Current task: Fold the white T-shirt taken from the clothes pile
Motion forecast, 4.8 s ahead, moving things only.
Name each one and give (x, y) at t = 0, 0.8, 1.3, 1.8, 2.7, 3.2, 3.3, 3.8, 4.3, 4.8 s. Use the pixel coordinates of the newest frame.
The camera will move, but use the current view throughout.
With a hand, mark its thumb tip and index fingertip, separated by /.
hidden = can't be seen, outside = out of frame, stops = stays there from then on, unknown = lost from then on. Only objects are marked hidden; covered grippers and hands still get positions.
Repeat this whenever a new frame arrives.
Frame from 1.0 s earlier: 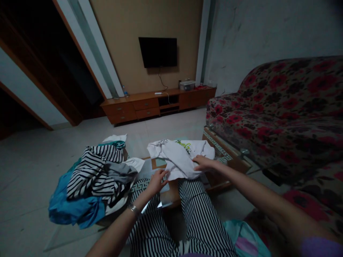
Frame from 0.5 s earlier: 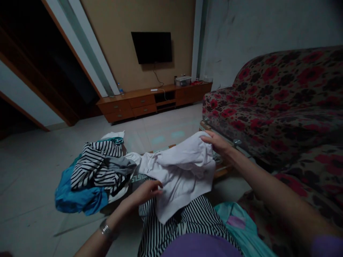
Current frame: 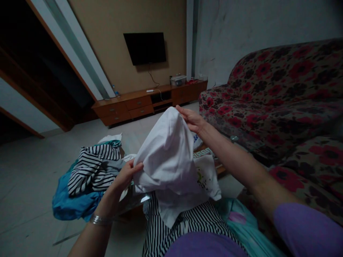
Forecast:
white hooded T-shirt with green print: (171, 164) (167, 179) (169, 150) (166, 139) (156, 98) (167, 148) (167, 149) (164, 151) (171, 155) (178, 153)
left hand: (146, 166)/(148, 163) (135, 180)/(138, 175) (101, 156)/(101, 149) unknown
right hand: (173, 110)/(173, 115) (183, 156)/(181, 158) (214, 44)/(210, 48) outside/(225, 14) (189, 99)/(188, 101) (204, 156)/(200, 159) (193, 147)/(190, 148) (177, 150)/(174, 150) unknown

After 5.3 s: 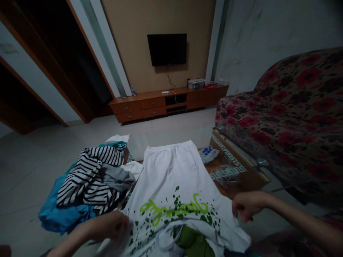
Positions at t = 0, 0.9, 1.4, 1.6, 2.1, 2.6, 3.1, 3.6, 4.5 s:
white hooded T-shirt with green print: (174, 200) (172, 182) (172, 171) (171, 168) (172, 168) (176, 167) (176, 167) (176, 170) (177, 182)
left hand: (118, 229)/(127, 229) (146, 148)/(147, 147) (146, 129)/(143, 130) (147, 130)/(145, 130) (150, 131)/(148, 131) (165, 144)/(164, 140) (157, 173)/(153, 164) (167, 195)/(166, 182) outside
right hand: (242, 215)/(236, 213) (190, 142)/(189, 141) (188, 121)/(188, 121) (185, 121)/(184, 121) (184, 125)/(184, 125) (181, 142)/(180, 139) (205, 164)/(202, 159) (211, 180)/(206, 173) outside

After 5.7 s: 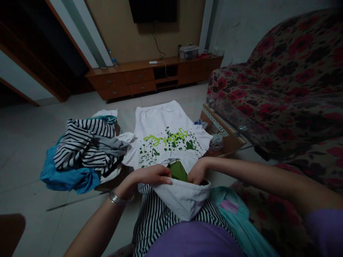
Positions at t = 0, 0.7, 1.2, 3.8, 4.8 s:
white hooded T-shirt with green print: (167, 141) (167, 141) (165, 143) (163, 125) (175, 135)
left hand: (172, 184)/(168, 185) (153, 187)/(161, 178) (148, 182)/(149, 176) (155, 123)/(160, 124) unknown

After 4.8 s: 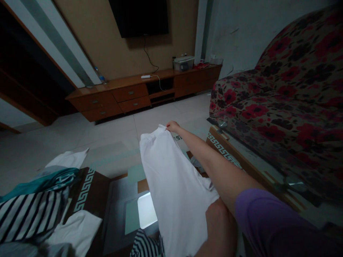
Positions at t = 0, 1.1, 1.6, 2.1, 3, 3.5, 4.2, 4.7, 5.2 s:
white hooded T-shirt with green print: (177, 193) (202, 227) (200, 236) outside outside outside outside outside outside
right hand: (166, 130)/(166, 130) (210, 178)/(207, 174) (226, 196)/(221, 187) unknown

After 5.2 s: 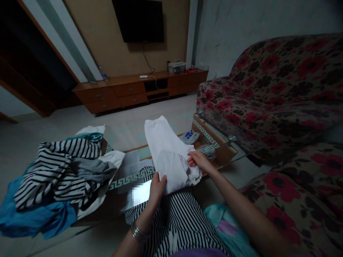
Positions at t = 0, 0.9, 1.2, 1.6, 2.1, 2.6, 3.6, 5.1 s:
white hooded T-shirt with green print: (170, 157) (169, 154) (171, 159) (168, 157) (162, 148) (160, 141) (163, 156) (164, 157)
left hand: (165, 176)/(163, 172) (183, 173)/(181, 163) (164, 152)/(165, 148) (147, 125)/(145, 125) (145, 114)/(144, 111) (143, 123)/(143, 121) (146, 158)/(153, 152) (145, 146)/(145, 145)
right hand: (187, 153)/(186, 157) (192, 168)/(188, 163) (181, 139)/(180, 138) (160, 121)/(163, 122) (158, 110)/(158, 108) (167, 119)/(167, 118) (179, 159)/(173, 159) (154, 183)/(151, 175)

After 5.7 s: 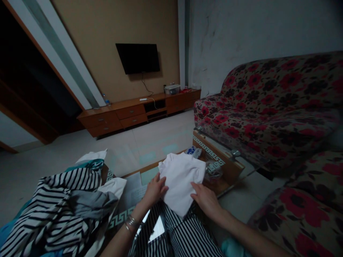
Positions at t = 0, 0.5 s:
white hooded T-shirt with green print: (181, 180) (189, 173)
left hand: (166, 187)/(166, 179) (176, 191)/(178, 185)
right hand: (194, 192)/(192, 183) (193, 170)/(189, 163)

